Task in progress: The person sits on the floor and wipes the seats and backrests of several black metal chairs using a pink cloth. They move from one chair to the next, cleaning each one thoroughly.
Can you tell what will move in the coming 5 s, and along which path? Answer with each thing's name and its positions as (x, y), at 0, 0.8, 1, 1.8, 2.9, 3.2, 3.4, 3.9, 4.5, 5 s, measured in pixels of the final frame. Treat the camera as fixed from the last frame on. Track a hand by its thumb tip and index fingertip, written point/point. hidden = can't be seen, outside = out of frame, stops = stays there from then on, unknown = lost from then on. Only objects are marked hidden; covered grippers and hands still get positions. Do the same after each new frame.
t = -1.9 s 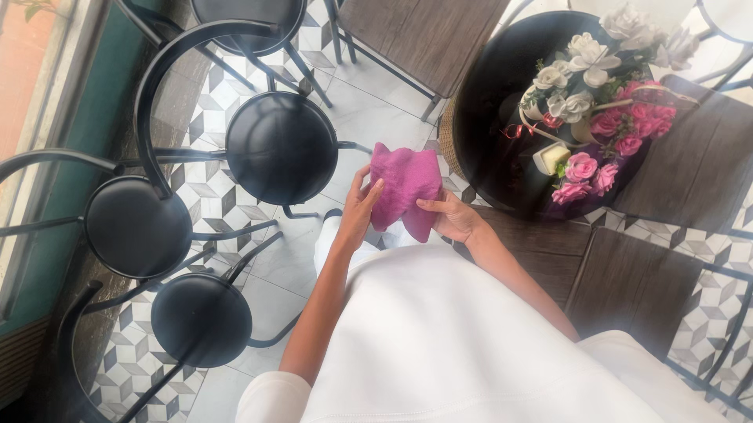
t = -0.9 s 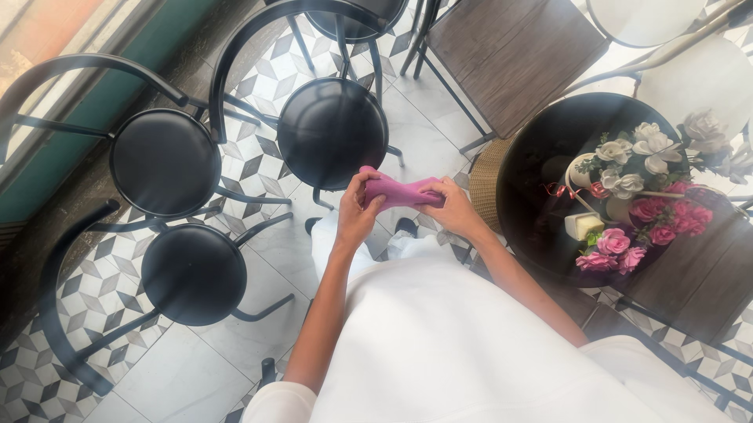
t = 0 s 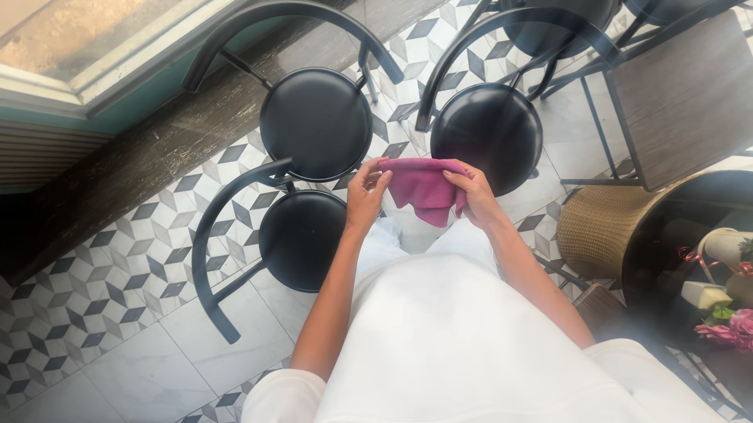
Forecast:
pink cloth: (421, 188) (330, 167) (277, 171) (232, 179) (232, 143) (210, 134) (187, 117) (158, 83) (136, 39) (132, 32)
black metal chair with round seat: (306, 241) (306, 241) (306, 241) (266, 233) (240, 208) (213, 192) (192, 175) (160, 133) (151, 110) (151, 108)
left hand: (391, 174)/(389, 159) (276, 198)/(265, 186) (199, 226)/(182, 219) (132, 269)/(125, 271) (75, 182)/(70, 189) (45, 175)/(41, 181) (14, 162)/(10, 169) outside outside (35, 105)/outside
right hand: (448, 172)/(438, 167) (328, 144)/(320, 145) (261, 152)/(268, 156) (203, 162)/(213, 148) (205, 116)/(224, 106) (182, 107)/(209, 96) (158, 90)/(181, 77) (131, 59)/(149, 45) (108, 6)/outside (124, 9)/(143, 10)

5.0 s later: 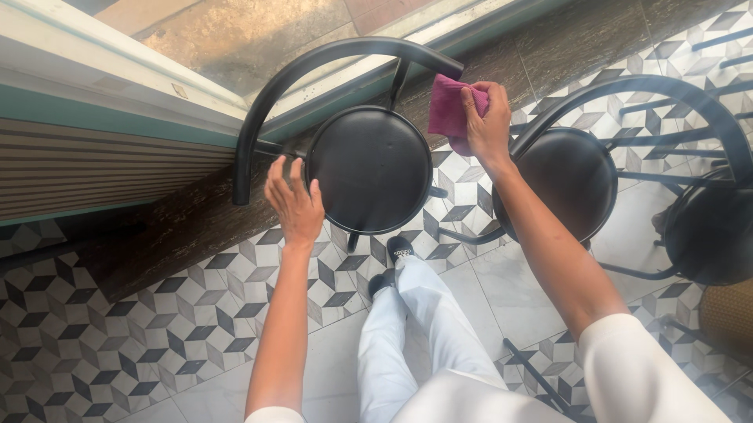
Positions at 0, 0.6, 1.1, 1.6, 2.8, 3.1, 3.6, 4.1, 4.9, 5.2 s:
pink cloth: (453, 112) (394, 191) (396, 185) (399, 175) (384, 212) (421, 179) (404, 159) (402, 172) (360, 157) (364, 176)
left hand: (316, 183)/(298, 160) (365, 206)/(351, 186) (352, 210)/(341, 191) (354, 211)/(341, 190) (345, 213)/(332, 193) (348, 215)/(331, 193) (351, 213)/(333, 192) (351, 208)/(335, 190) (351, 201)/(333, 183) (340, 197)/(331, 183)
right hand: (462, 89)/(472, 87) (387, 218)/(393, 189) (389, 194)/(394, 164) (394, 180)/(403, 148) (378, 226)/(378, 198) (413, 178)/(433, 153) (387, 160)/(401, 127) (393, 179)/(394, 146) (344, 160)/(339, 132) (352, 177)/(346, 151)

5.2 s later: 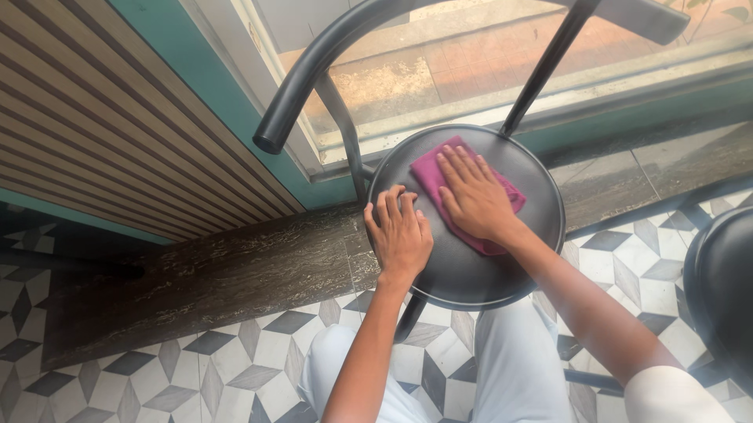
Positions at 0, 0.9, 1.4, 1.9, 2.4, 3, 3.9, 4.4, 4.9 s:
pink cloth: (461, 192) (531, 226) (526, 179) (535, 185) (534, 233) (538, 233) (387, 160) (365, 199) (371, 200)
left hand: (422, 215)/(411, 195) (415, 205)/(395, 173) (415, 196)/(394, 164) (416, 193)/(395, 160) (412, 191)/(392, 158) (414, 191)/(395, 160) (403, 171)/(378, 139) (354, 173)/(364, 176) (376, 185)/(344, 169)
right hand: (443, 191)/(443, 154) (530, 216)/(551, 187) (506, 167)/(538, 136) (527, 167)/(555, 147) (531, 243)/(553, 211) (535, 232)/(559, 199) (481, 189)/(501, 156) stops

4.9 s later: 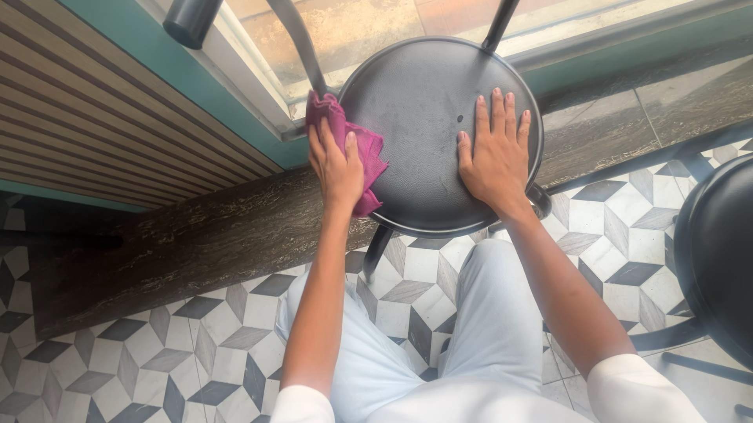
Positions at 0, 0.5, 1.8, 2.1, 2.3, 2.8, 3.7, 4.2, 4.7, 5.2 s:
pink cloth: (349, 150) (451, 160) outside outside outside outside (521, 133) (554, 177) (537, 217) (467, 198)
left hand: (353, 133)/(320, 117) (454, 151)/(448, 111) (431, 126)/(414, 93) (431, 127)/(416, 96) (429, 125)/(413, 94) (432, 128)/(414, 97) (414, 139)/(398, 111) (412, 132)/(399, 105) (423, 128)/(412, 99) (415, 132)/(406, 107)
right hand: (464, 137)/(485, 98) (460, 149)/(459, 113) outside outside outside (537, 19)/outside (496, 159)/(500, 113) (530, 196)/(553, 145) (522, 221)/(530, 204) (450, 247)/(447, 193)

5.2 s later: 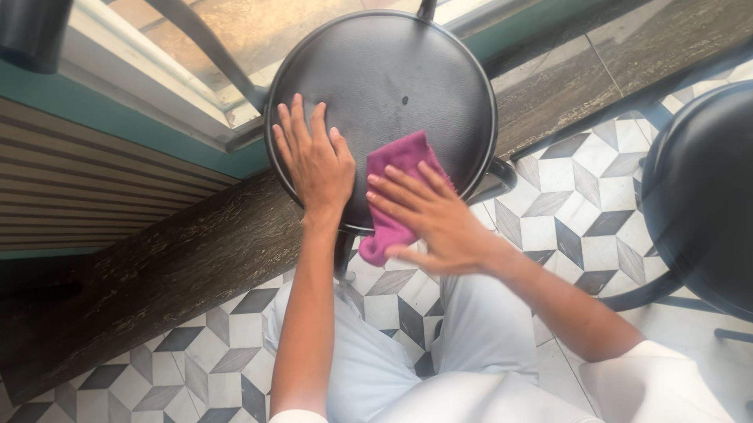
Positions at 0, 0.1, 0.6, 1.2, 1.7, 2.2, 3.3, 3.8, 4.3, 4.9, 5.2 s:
pink cloth: (400, 194) (415, 140) (393, 81) (328, 82) (363, 49) (463, 113) (401, 192) (335, 182) (316, 196) (334, 216) (344, 238)
left hand: (334, 132)/(318, 106) (330, 133)/(318, 106) (310, 125)/(304, 102) (323, 71)/(289, 51) (347, 19)/(329, 16) (489, 105)/(502, 79) (351, 130)/(344, 98) (365, 189)/(327, 160) (290, 174)/(300, 168) (315, 197)/(296, 195) (351, 242)/(327, 228)
right hand: (392, 251)/(379, 192) (396, 166)/(386, 118) (375, 89)/(380, 36) (422, 112)/(429, 62) (448, 105)/(453, 71) (493, 76)/(494, 52) (379, 235)/(381, 181) (407, 158)/(403, 116) (397, 171)/(393, 130) stops

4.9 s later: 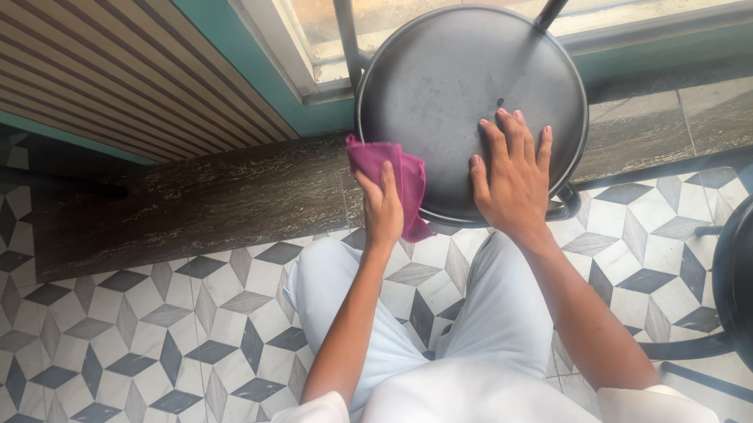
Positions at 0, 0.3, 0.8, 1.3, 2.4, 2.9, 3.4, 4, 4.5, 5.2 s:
pink cloth: (394, 184) (399, 208) (376, 173) (511, 63) outside outside outside outside outside (495, 25)
black metal chair with round seat: (471, 115) (471, 115) (471, 115) (471, 115) (491, 94) (483, 97) (492, 107) (488, 111) (486, 105) (499, 100)
left hand: (385, 160)/(362, 154) (406, 214)/(383, 194) (386, 172)/(358, 151) (526, 121)/(514, 57) outside outside outside outside outside outside
right hand: (476, 159)/(488, 121) (482, 158)/(494, 119) (478, 166)/(489, 127) (515, 108)/(491, 103) outside outside outside outside outside (465, 65)/(468, 4)

